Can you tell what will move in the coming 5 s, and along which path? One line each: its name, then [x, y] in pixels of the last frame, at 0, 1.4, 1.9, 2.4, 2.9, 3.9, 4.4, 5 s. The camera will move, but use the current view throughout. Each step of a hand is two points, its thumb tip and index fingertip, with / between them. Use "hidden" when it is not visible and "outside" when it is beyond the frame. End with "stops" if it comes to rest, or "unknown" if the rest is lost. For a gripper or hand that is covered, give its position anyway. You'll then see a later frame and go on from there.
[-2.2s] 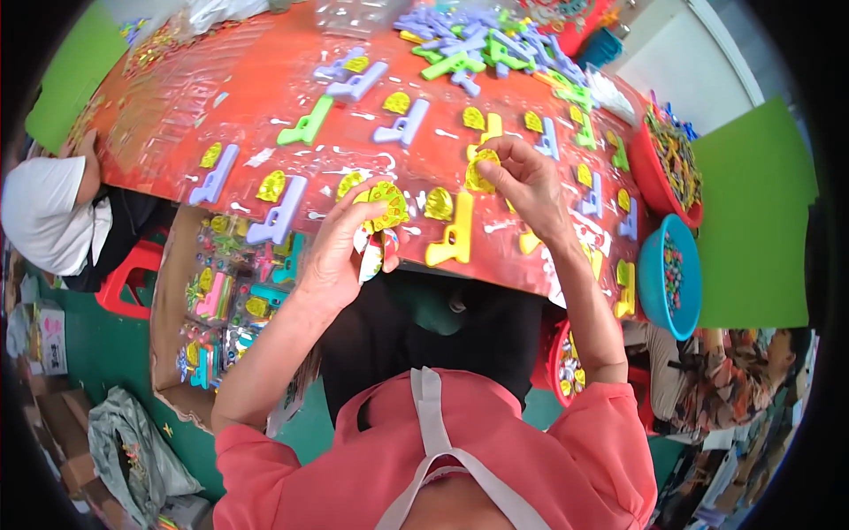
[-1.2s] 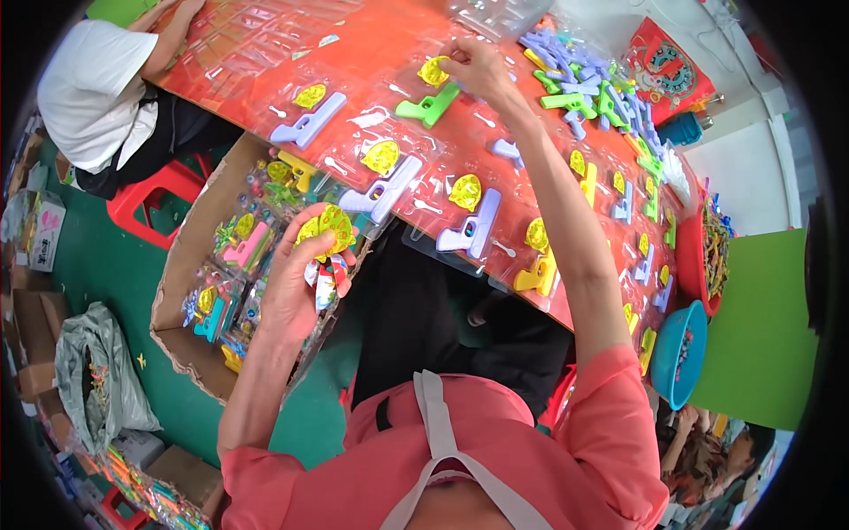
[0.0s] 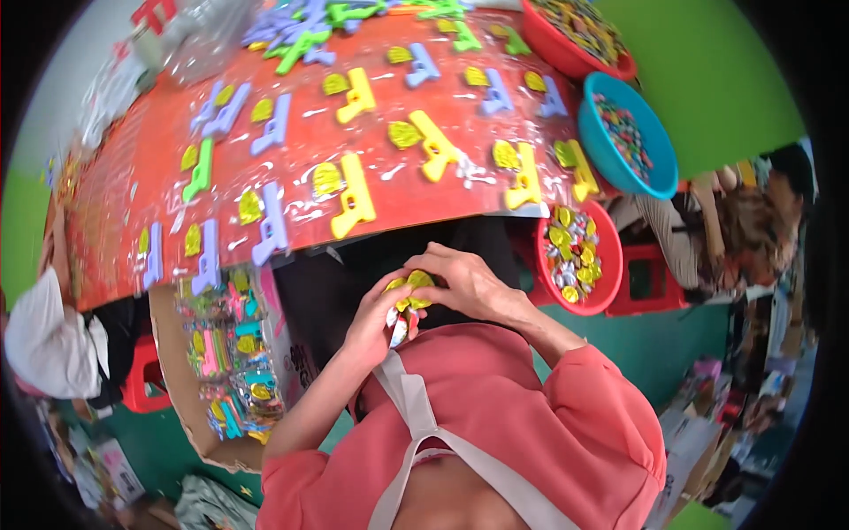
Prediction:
blue bowl of colorful balls: [627, 135] [627, 135] [627, 135] [627, 135] [627, 135] [627, 135] [626, 141] [620, 285]
handful of colorful balls: hidden hidden hidden hidden hidden [527, 92] [547, 207] [530, 291]
left hand: [406, 286]/[411, 273] [523, 218]/[536, 172] [535, 210]/[543, 169] [616, 154]/[619, 123] [611, 155]/[611, 153] [539, 72]/[548, 83] [565, 175]/[572, 182] [550, 260]/[553, 277]
right hand: [420, 292]/[414, 269] [542, 195]/[550, 162] [592, 165]/[599, 153] [609, 157]/[614, 137] [630, 147]/[629, 141] [626, 114]/[616, 111] [663, 186]/[651, 185] [635, 343]/[633, 333]

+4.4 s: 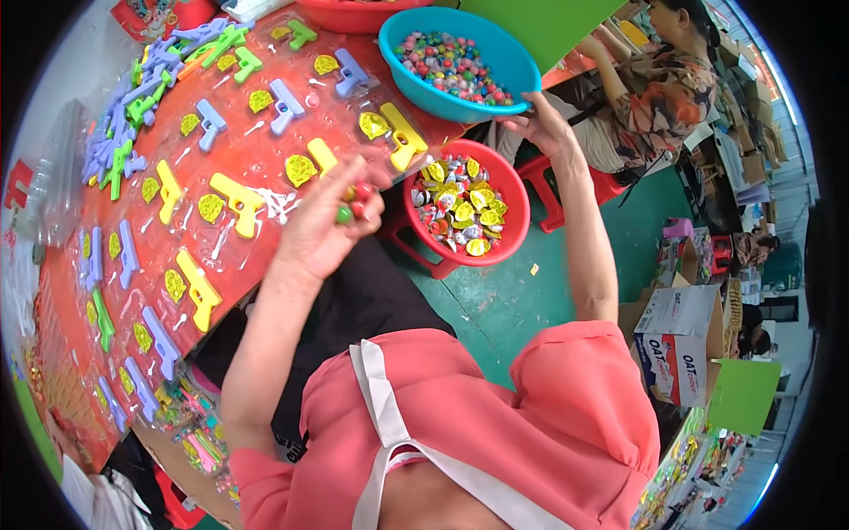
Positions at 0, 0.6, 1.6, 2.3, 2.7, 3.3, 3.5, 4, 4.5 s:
blue bowl of colorful balls: [459, 64] [528, 211] [458, 214] stops
handful of colorful balls: [353, 203] [398, 285] [285, 351] [139, 381] [124, 343] [135, 290] [129, 285] [126, 289] [134, 281]
clear plastic blister tray: hidden hidden hidden hidden [103, 117] [108, 86] [133, 199] [133, 228] [149, 204]
green toy pistol: hidden hidden hidden hidden hidden hidden hidden [136, 102] [95, 129]
left hand: [355, 158]/[374, 157] [403, 244]/[418, 257] [275, 318]/[286, 322] [120, 351]/[126, 346] [110, 311]/[115, 299] [115, 250]/[130, 238] [108, 243]/[130, 239] [110, 255]/[126, 250] [130, 239]/[146, 245]
right hand: [522, 90]/[511, 95] [569, 263]/[565, 253] [231, 166]/[231, 158] [125, 97]/[135, 90] [105, 115]/[114, 100] [150, 85]/[138, 62] [185, 166]/[162, 173] [156, 90]/[142, 90] [116, 98]/[121, 103]

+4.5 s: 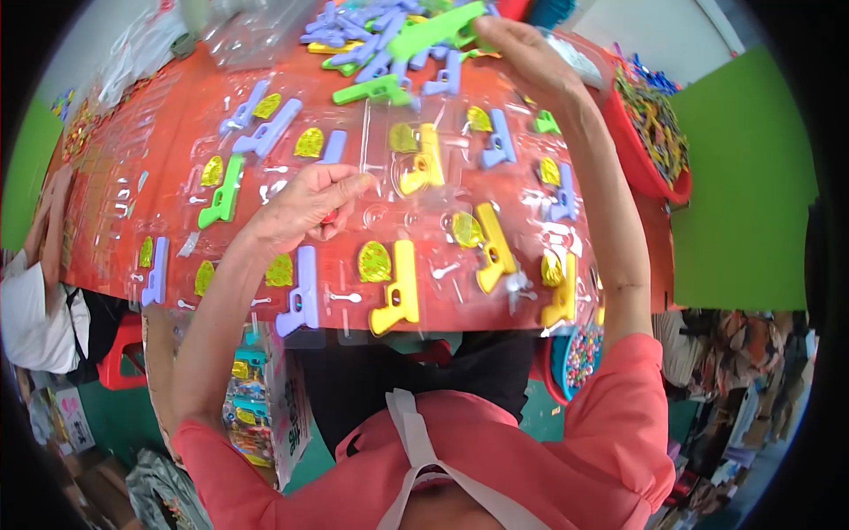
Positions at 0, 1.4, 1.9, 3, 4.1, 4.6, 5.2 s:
handful of colorful balls: [329, 217] [520, 260] [432, 218] [387, 162] [494, 276] [531, 321] [584, 339]
clear plastic blister tray: [414, 166] [621, 229] [634, 237] stops
green toy pistol: [435, 32] [638, 234] [644, 241] stops
clear plastic blister tray: hidden hidden hidden [462, 12] [549, 281] [569, 294] [633, 308]
green toy pistol: hidden hidden hidden [486, 1] [545, 323] [606, 296] [638, 327]
left hand: [369, 178]/[371, 196] [564, 217]/[557, 240] [449, 165]/[466, 193] [409, 119]/[420, 136] [536, 235]/[530, 257] [573, 310]/[573, 309] [620, 332]/[611, 334]
right hand: [476, 33]/[460, 36] [653, 247]/[654, 251] [509, 65]/[515, 64] [487, 5]/[487, 6] [569, 325]/[567, 306] [608, 309]/[619, 299] [640, 334]/[639, 313]

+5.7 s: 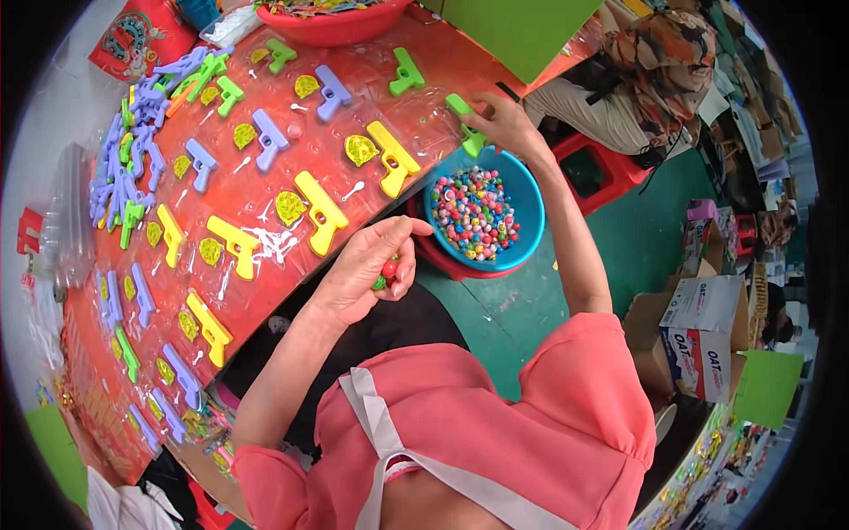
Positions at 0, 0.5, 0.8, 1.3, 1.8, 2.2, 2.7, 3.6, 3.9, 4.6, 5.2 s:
handful of colorful balls: [386, 274] [407, 289] [407, 299] [412, 295] [458, 212] [464, 204] [470, 207] [458, 203] [445, 221] [420, 269] [373, 319]
clear plastic blister tray: [383, 78] [383, 78] [383, 78] [383, 78] [388, 78] [438, 59] [437, 58] [480, 83] stops
green toy pistol: [406, 72] [406, 72] [406, 72] [406, 72] [410, 70] [458, 56] [456, 55] [492, 80] stops
clear plastic blister tray: [438, 130] [444, 128] [474, 139] [445, 135] [444, 138] [441, 126] [427, 129] stops
green toy pistol: [467, 123] [471, 119] [499, 130] [472, 125] [473, 126] [476, 123] [461, 122] [449, 109] stops
left hand: [404, 220]/[426, 235] [420, 237]/[442, 256] [420, 248]/[441, 267] [426, 245]/[447, 260] [460, 168]/[469, 192] [455, 157]/[471, 168] [457, 159]/[472, 164] [437, 153]/[468, 165] [442, 198]/[457, 203] [424, 237]/[433, 246] [369, 278]/[387, 287]
right hand: [464, 117]/[473, 102] [473, 108]/[488, 101] [505, 123]/[509, 120] [466, 107]/[477, 104] [418, 61]/[426, 61] [467, 50]/[470, 50] [466, 46]/[470, 39] [514, 96]/[512, 86] [503, 192]/[502, 188] [477, 231]/[478, 219] [417, 143]/[414, 131]

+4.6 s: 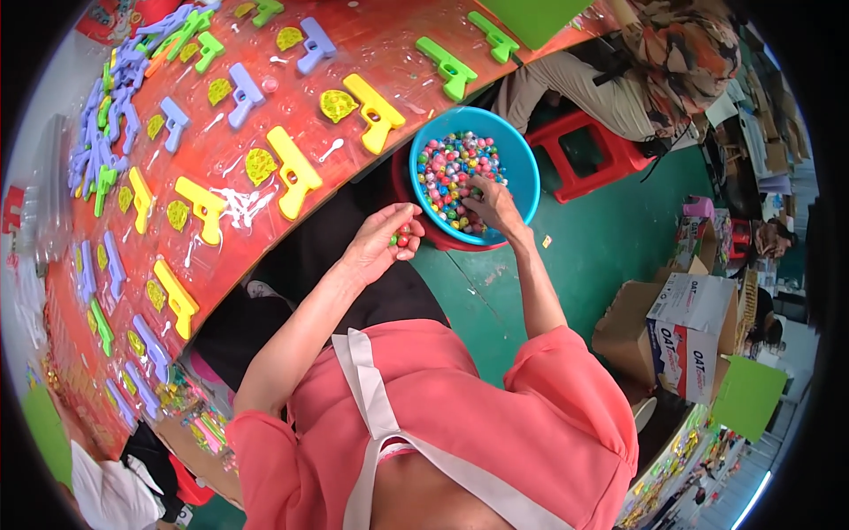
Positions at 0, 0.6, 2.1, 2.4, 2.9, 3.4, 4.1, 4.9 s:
handful of colorful balls: [401, 238] [344, 293] [291, 325] [288, 306] [283, 297] [283, 300] [284, 291] [278, 342]
tiny white plastic spoon: hidden hidden hidden hidden hidden hidden [272, 258] [265, 296]
left hand: [407, 204]/[416, 214] [340, 248]/[360, 258] [273, 293]/[292, 294] [269, 277]/[288, 270] [261, 266]/[280, 265] [261, 268]/[279, 266] [262, 257]/[281, 255] [266, 309]/[279, 306]
right hand: [466, 201]/[467, 189] [402, 100]/[400, 86] [265, 265]/[245, 216] [268, 269]/[251, 220] [273, 260]/[247, 236] [272, 263]/[248, 244] [278, 245]/[259, 242] [234, 244]/[243, 246]

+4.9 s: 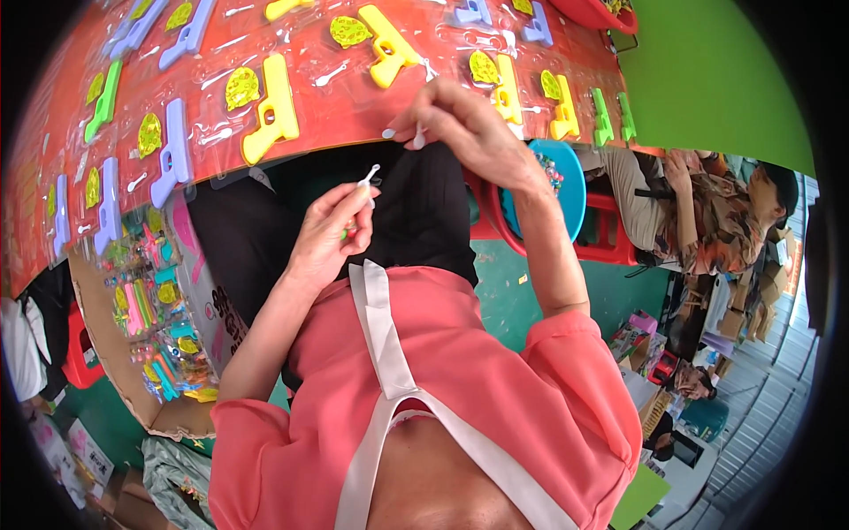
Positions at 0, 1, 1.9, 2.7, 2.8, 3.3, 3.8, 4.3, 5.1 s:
handful of colorful balls: [348, 231] [420, 212] [545, 194] [455, 194] [437, 194] [366, 199] [363, 183] [419, 180] [467, 203]
tiny white plastic spoon: [419, 136] [612, 125] [590, 123] stops
tiny white plastic spoon: [369, 175] [453, 161] [582, 166] [505, 121] [488, 113] [413, 85] hidden hidden hidden
left hand: [362, 189]/[376, 195] [443, 172]/[454, 180] [567, 172]/[563, 181] [537, 173]/[538, 184] [511, 179]/[513, 186] [351, 149]/[390, 167] [360, 145]/[382, 138] [424, 140]/[437, 142] [478, 172]/[483, 185]
right hand: [424, 105]/[421, 114] [620, 116]/[614, 116] [583, 169]/[577, 167] [552, 179]/[548, 157] [531, 183]/[527, 167] [427, 98]/[425, 84] [418, 114]/[411, 98] [515, 136]/[522, 117] [520, 187]/[522, 170]

